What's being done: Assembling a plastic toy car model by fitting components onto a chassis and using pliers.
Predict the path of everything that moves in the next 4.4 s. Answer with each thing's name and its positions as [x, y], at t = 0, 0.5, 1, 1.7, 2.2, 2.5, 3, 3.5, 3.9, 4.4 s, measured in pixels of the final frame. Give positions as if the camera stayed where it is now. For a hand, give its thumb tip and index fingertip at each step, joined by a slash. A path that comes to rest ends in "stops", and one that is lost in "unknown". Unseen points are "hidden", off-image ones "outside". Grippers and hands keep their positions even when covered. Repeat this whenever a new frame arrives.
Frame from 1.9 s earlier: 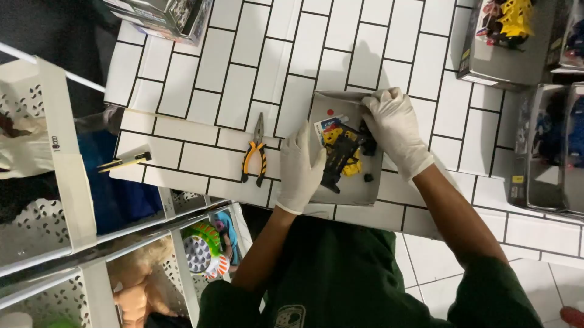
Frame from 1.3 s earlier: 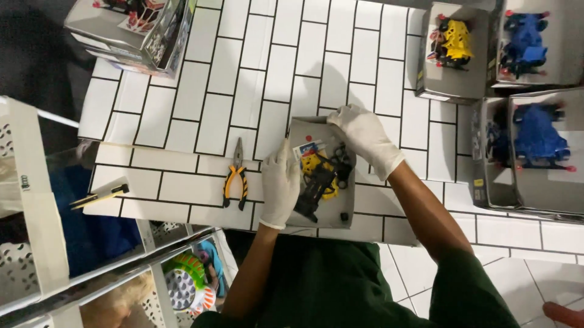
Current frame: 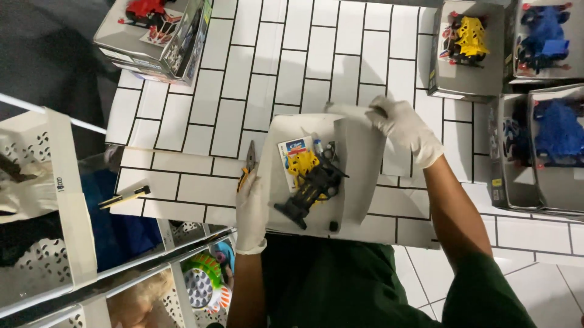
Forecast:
gray cardboard box tray with parts: [304, 175] [327, 168] [332, 176] [333, 140] hidden hidden hidden hidden hidden hidden
printed toy car box lid: [360, 162] [356, 114] [344, 121] [375, 95] [332, 131] [332, 142] [334, 140] [332, 139] stops
black toy car chassis: [311, 190] [333, 174] [323, 173] [327, 137] hidden hidden hidden hidden hidden hidden
left hand: [262, 175]/[261, 164] [295, 151]/[292, 140] [301, 148]/[293, 135] [335, 152]/[312, 133] [279, 148]/[291, 135] [307, 193]/[301, 155] [304, 191]/[306, 164] [330, 201]/[334, 165] [337, 185]/[351, 163] [339, 194]/[346, 163]
right hand: [369, 119]/[367, 111] [377, 125]/[378, 96] [374, 156]/[382, 142] [394, 129]/[423, 116] [337, 172]/[357, 156] [337, 201]/[342, 177] [342, 196]/[346, 170] [357, 199]/[372, 169] [353, 195]/[350, 187] [367, 176]/[372, 153]

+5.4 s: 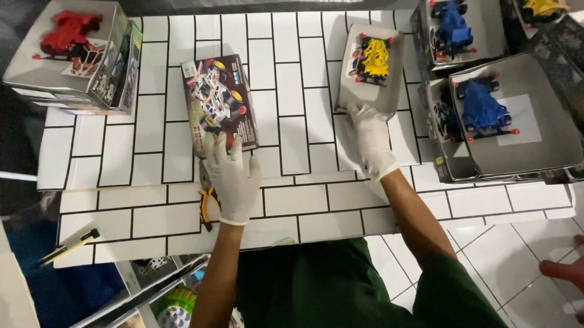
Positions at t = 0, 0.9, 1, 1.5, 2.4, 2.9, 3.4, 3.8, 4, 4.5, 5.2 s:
gray cardboard box tray with sticker sheet: [370, 71] [317, 164] [318, 166] [312, 176] stops
yellow toy car body shell: [374, 58] [316, 181] [316, 181] [309, 194] [300, 173] [305, 169] [306, 168] [306, 167] [315, 169] [315, 170] [278, 145]
black toy car chassis with motor: [372, 77] [319, 201] [319, 203] [315, 214] [296, 172] [297, 170] [297, 169] [296, 164] [306, 164] [307, 165] [267, 141]
left hand: [252, 157]/[238, 136] [286, 194]/[281, 168] [284, 198]/[281, 170] [292, 205]/[282, 185] [312, 185]/[298, 180] [316, 179]/[300, 172] [318, 177]/[300, 174] [314, 177]/[296, 175] [318, 181]/[304, 180] [318, 183]/[303, 182] [287, 145]/[266, 138]
right hand: [347, 122]/[353, 111] [334, 130]/[331, 120] [333, 132]/[330, 122] [306, 178]/[303, 159] [319, 152]/[325, 155] [318, 147]/[323, 156] [316, 154]/[317, 143] [314, 153]/[314, 148] [313, 147]/[319, 152] [312, 152]/[316, 142] [311, 158]/[316, 155]

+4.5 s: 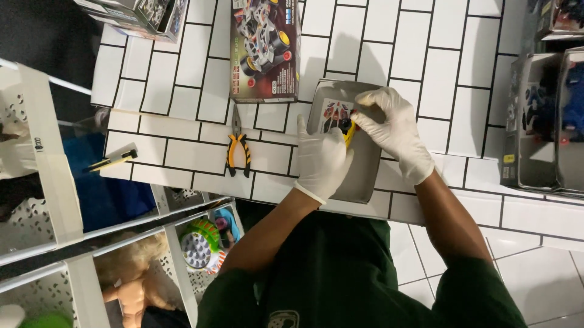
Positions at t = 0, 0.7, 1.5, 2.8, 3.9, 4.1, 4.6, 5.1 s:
yellow toy car body shell: [349, 135] [308, 96] [302, 106] [305, 115] [305, 120] [302, 123] [297, 122] [291, 126]
black toy car chassis with motor: [343, 128] [304, 93] [306, 113] [308, 114] [315, 118] [312, 121] [309, 117] [317, 113]
small yellow body clip: hidden [337, 122] [342, 103] [349, 111] [333, 152] [332, 150] [348, 136] [349, 134]
left hand: [350, 150]/[335, 146] [324, 101]/[304, 88] [329, 102]/[299, 92] [331, 102]/[303, 95] [332, 119]/[316, 116] [329, 122]/[315, 116] [326, 117]/[311, 110] [318, 110]/[319, 103]
right hand: [353, 115]/[360, 104] [350, 121]/[356, 119] [338, 135]/[346, 132] [342, 122]/[348, 124] [345, 141]/[347, 151] [341, 143]/[344, 150] [344, 144]/[351, 135] [334, 148]/[345, 111]

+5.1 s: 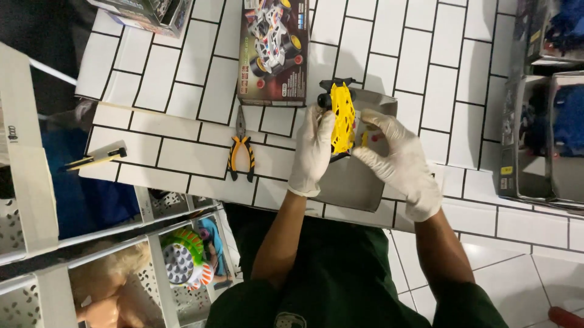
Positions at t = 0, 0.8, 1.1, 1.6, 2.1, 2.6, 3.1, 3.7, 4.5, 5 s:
yellow toy car body shell: [342, 118] [352, 147] [352, 153] [355, 151] [361, 153] stops
black toy car chassis with motor: [331, 117] [319, 120] [337, 134] [336, 138] [337, 127] [352, 124] [365, 130] [357, 125] [369, 119] [375, 117]
left hand: [334, 113]/[333, 107] [309, 110]/[305, 95] [330, 124]/[330, 110] [339, 127]/[339, 114] [333, 127]/[338, 113] [356, 143]/[352, 126] [364, 149]/[362, 139] [355, 138]/[350, 122] [337, 146]/[345, 134] [347, 142]/[345, 146]
right hand: [349, 153]/[361, 116] [359, 163]/[364, 141] [342, 136]/[349, 130] [351, 136]/[356, 132] [355, 147]/[358, 135] [362, 143]/[369, 139] [361, 138]/[365, 144] [393, 138]/[368, 144] [377, 139]/[386, 142] [376, 138]/[384, 140]

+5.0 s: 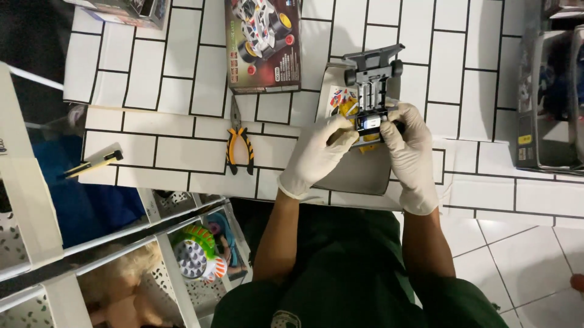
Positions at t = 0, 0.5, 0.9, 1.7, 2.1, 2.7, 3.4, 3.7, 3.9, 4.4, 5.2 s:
black toy car chassis with motor: [371, 96] [379, 87] [356, 105] [350, 131] stops
black rubber tire: hidden hidden hidden hidden [375, 132] [383, 134] hidden hidden hidden [379, 133] [374, 151]
left hand: [347, 125]/[345, 130] [352, 123]/[352, 133] [343, 118]/[337, 117] [370, 133]/[368, 128] [366, 131]/[365, 128] [373, 136]/[372, 135] [338, 101]/[357, 111] [349, 116]/[355, 105] [350, 128]/[364, 102] [374, 137]/[370, 128] [332, 124]/[328, 121]
right hand: [379, 119]/[387, 119] [380, 110]/[384, 113] [381, 130]/[385, 115] [373, 131]/[377, 125] [371, 134]/[377, 127] [380, 132]/[388, 133] [394, 120]/[388, 122] [359, 134]/[368, 117] [359, 129]/[356, 121] [374, 132]/[382, 131] [388, 151]/[374, 141]

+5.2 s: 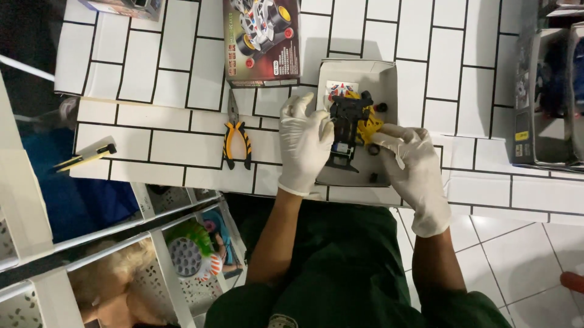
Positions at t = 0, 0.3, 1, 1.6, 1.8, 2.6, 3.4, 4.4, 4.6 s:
black toy car chassis with motor: [346, 130] [346, 130] [354, 134] [364, 122] [394, 157] [358, 156] [360, 129] [351, 135] [355, 133]
black rubber tire: [373, 149] [373, 155] [374, 168] [374, 168] [374, 168] [374, 168] hidden hidden hidden
left hand: [331, 122]/[327, 119] [335, 128]/[330, 123] [348, 130]/[347, 124] [342, 125]/[341, 122] [354, 148]/[368, 136] [352, 136]/[344, 119] [340, 115]/[330, 102] [327, 128]/[325, 119] [317, 123]/[328, 110]
right hand: [387, 149]/[373, 139] [361, 147]/[366, 142] [376, 126]/[380, 130] [378, 122]/[391, 105] [407, 115]/[412, 105] [365, 136]/[373, 138] [358, 161]/[371, 129] [365, 136]/[380, 119] [340, 143]/[362, 111]

